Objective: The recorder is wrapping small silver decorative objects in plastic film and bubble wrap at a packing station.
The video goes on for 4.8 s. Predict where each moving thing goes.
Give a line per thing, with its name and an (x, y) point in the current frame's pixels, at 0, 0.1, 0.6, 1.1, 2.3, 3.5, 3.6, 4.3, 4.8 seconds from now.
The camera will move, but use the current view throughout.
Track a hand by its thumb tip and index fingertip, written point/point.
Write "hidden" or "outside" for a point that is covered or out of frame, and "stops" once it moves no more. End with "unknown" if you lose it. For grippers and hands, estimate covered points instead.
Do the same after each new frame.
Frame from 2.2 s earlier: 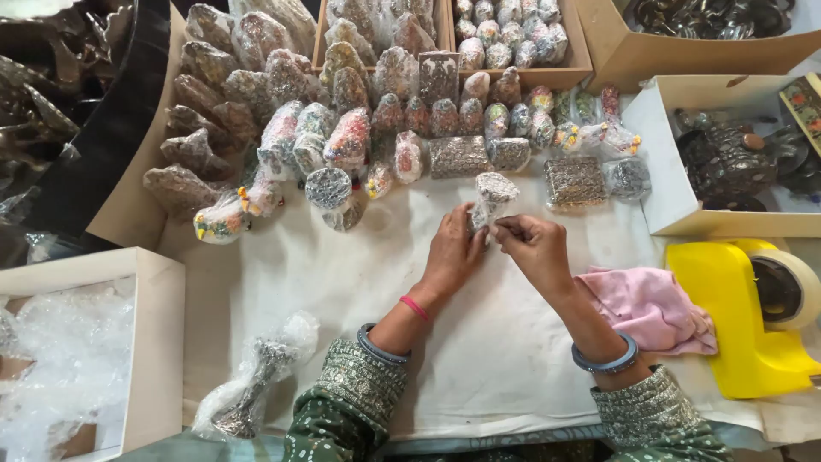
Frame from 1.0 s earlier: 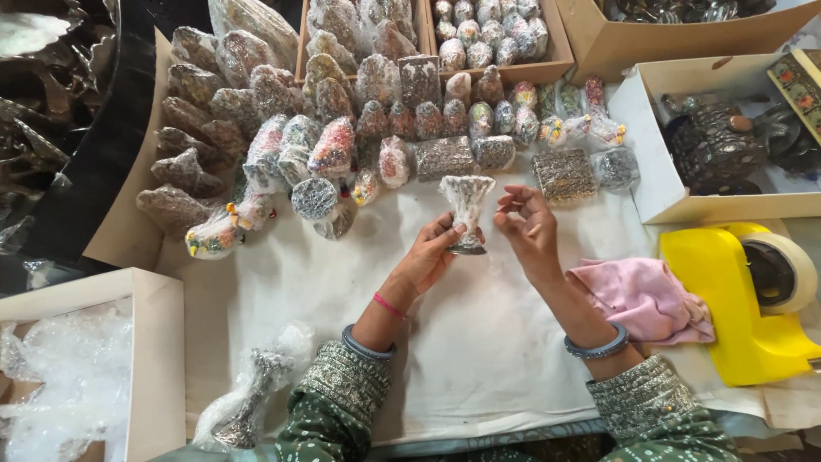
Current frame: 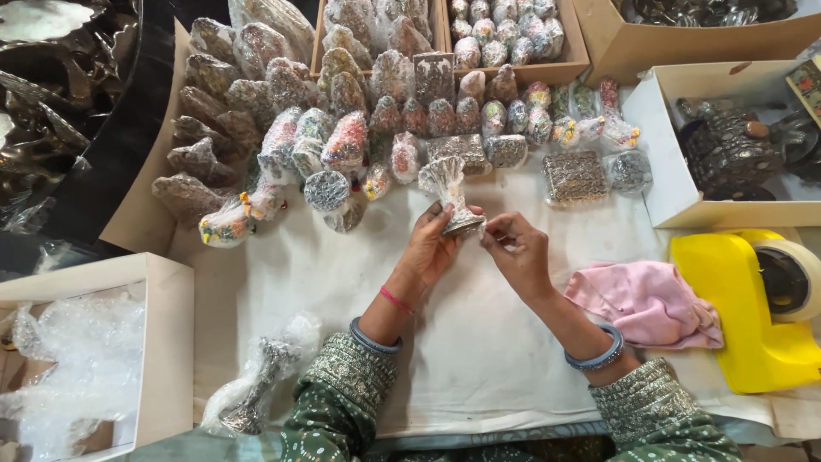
plastic-wrapped silver pedestal stand: (452, 196) (454, 198) (470, 206) (493, 192) (470, 204) (452, 204) (454, 203) (466, 217) (471, 217)
left hand: (448, 204)/(462, 199) (449, 205)/(463, 202) (469, 219)/(484, 215) (461, 221)/(471, 209) (461, 227)/(463, 226) (455, 214)/(477, 219) (462, 221)/(477, 217) (472, 244)/(470, 218) (468, 243)/(459, 206)
right hand: (480, 235)/(484, 226) (483, 229)/(494, 217) (494, 232)/(490, 218) (505, 213)/(513, 212) (492, 231)/(495, 226) (482, 229)/(485, 214) (485, 230)/(486, 221) (513, 225)/(501, 213) (473, 239)/(476, 226)

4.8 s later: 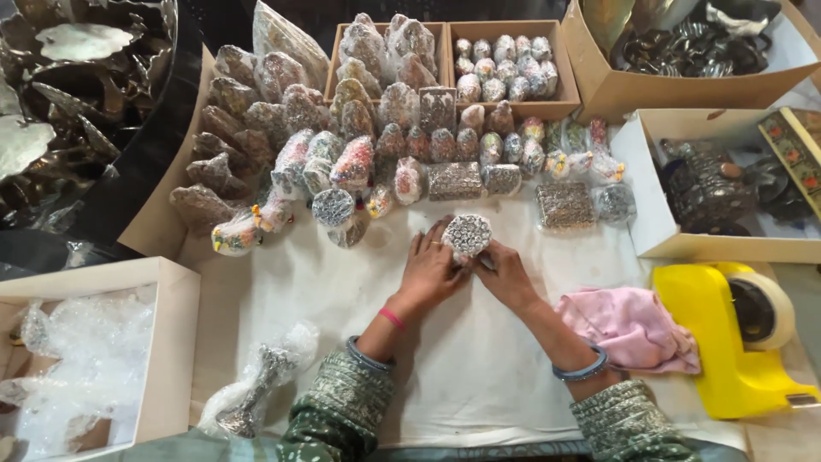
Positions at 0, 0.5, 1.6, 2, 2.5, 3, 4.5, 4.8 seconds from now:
plastic-wrapped silver pedestal stand: (466, 240) (469, 243) (467, 249) (461, 250) (458, 246) (431, 260) (285, 230) (285, 231)
left hand: (462, 264)/(455, 229) (472, 272)/(463, 245) (462, 279)/(454, 248) (462, 283)/(452, 252) (460, 284)/(453, 250) (445, 283)/(424, 260) (292, 242)/(285, 233) (293, 245)/(286, 236)
right hand: (467, 261)/(471, 249) (471, 264)/(469, 249) (478, 276)/(472, 252) (463, 274)/(469, 216) (463, 259)/(476, 213) (443, 269)/(452, 225) (415, 269)/(416, 236) (416, 270)/(414, 245)

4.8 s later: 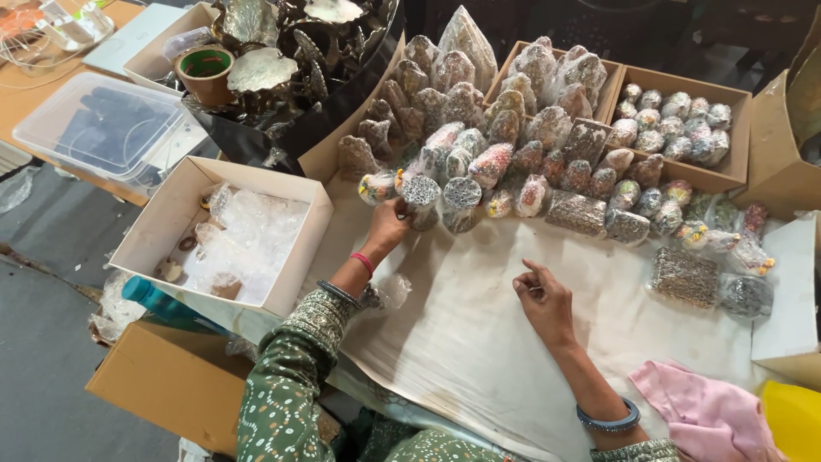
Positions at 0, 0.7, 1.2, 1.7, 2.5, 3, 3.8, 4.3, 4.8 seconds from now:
silver pedestal stand in loose bubble wrap: (385, 294) (385, 294) (385, 294) (426, 310) (449, 298) (468, 298) (469, 293) (500, 298) (511, 290)
left hand: (415, 214)/(412, 204) (421, 210)/(419, 211) (395, 278)/(383, 244) (415, 327)/(408, 277) (425, 335)/(421, 291) (433, 338)/(453, 279) (457, 298)/(454, 276) (501, 299)/(501, 283) (503, 283)/(509, 276)
right hand: (516, 282)/(525, 259) (517, 284)/(519, 270) (515, 287)/(517, 274) (499, 295)/(503, 279) (497, 301)/(497, 290) (483, 314)/(486, 297) (495, 308)/(496, 301) (509, 332)/(513, 324) (518, 324)/(523, 320)

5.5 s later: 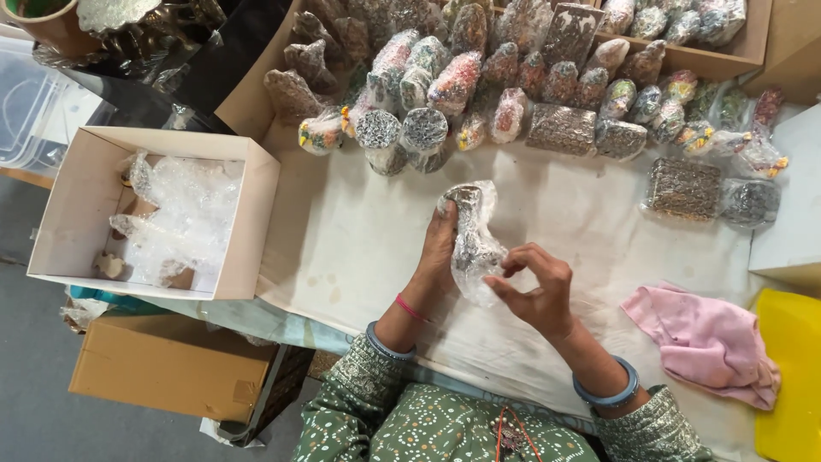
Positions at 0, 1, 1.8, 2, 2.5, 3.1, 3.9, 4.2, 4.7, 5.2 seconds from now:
silver pedestal stand in loose bubble wrap: (471, 237) (494, 233) (506, 245) (512, 243) (514, 239) (512, 237) (519, 244) (518, 234) (513, 232) (511, 232)
left hand: (447, 201)/(468, 195) (497, 250)/(489, 192) (509, 260)/(501, 208) (515, 258)/(507, 202) (510, 261)/(520, 213) (504, 244)/(506, 209) (519, 251)/(532, 242) (511, 221)/(529, 221) (515, 230)/(524, 212) (498, 223)/(509, 228)
right hand: (489, 274)/(507, 266) (543, 226)/(545, 228) (520, 241)/(521, 229) (535, 231)/(536, 225) (568, 224)/(565, 217) (617, 210)/(616, 190) (615, 198)/(611, 232) (616, 212)/(635, 180) (592, 208)/(597, 194) (641, 212)/(649, 205)

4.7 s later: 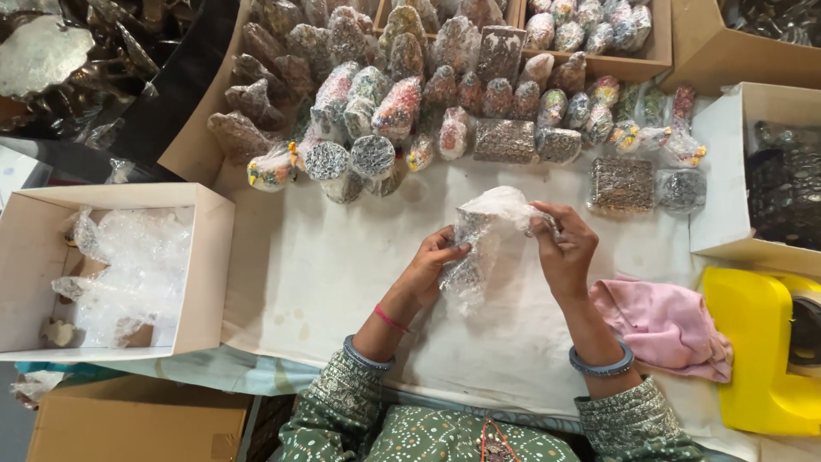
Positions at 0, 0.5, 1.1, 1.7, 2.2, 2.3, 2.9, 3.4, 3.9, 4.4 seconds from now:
silver pedestal stand in loose bubble wrap: (467, 249) (466, 249) (472, 252) (490, 227) (493, 230) (495, 227) (483, 224) (486, 217) (480, 221) (481, 214)
left hand: (468, 247)/(475, 229) (453, 243)/(464, 246) (441, 231)/(455, 229) (510, 287)/(501, 245) (485, 223)/(470, 221) (506, 232)/(480, 220) (485, 228)/(475, 215) (484, 232)/(477, 208) (473, 234)/(468, 213) (477, 232)/(473, 210)
right hand: (532, 218)/(534, 205) (573, 216)/(579, 208) (537, 231)/(533, 233) (562, 235)/(554, 223) (547, 233)/(545, 218) (539, 238)/(537, 220) (676, 302)/(671, 303) (632, 290)/(643, 278) (623, 269)/(620, 298) (730, 372)/(743, 375)

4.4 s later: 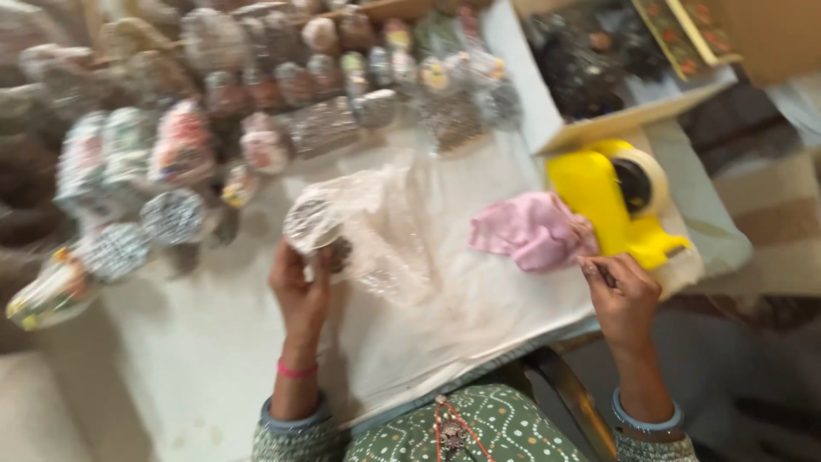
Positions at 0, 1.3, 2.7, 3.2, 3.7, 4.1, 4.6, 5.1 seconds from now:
silver pedestal stand in loose bubble wrap: (321, 228) (323, 232) (377, 203) (312, 225) (346, 200) (389, 197) (364, 206) (352, 212)
left hand: (325, 249)/(311, 228) (330, 250)/(311, 230) (340, 252)/(307, 203) (327, 241)/(316, 206) (350, 228)/(331, 177) (373, 222)/(382, 201) (372, 230)/(365, 203) (364, 236)/(349, 190)
right hand: (580, 261)/(589, 259) (369, 204)/(352, 181) (391, 204)/(383, 197) (432, 228)/(424, 215) (395, 187)/(384, 175) (457, 171)/(448, 150) (467, 160)/(465, 159) (384, 215)/(381, 182)

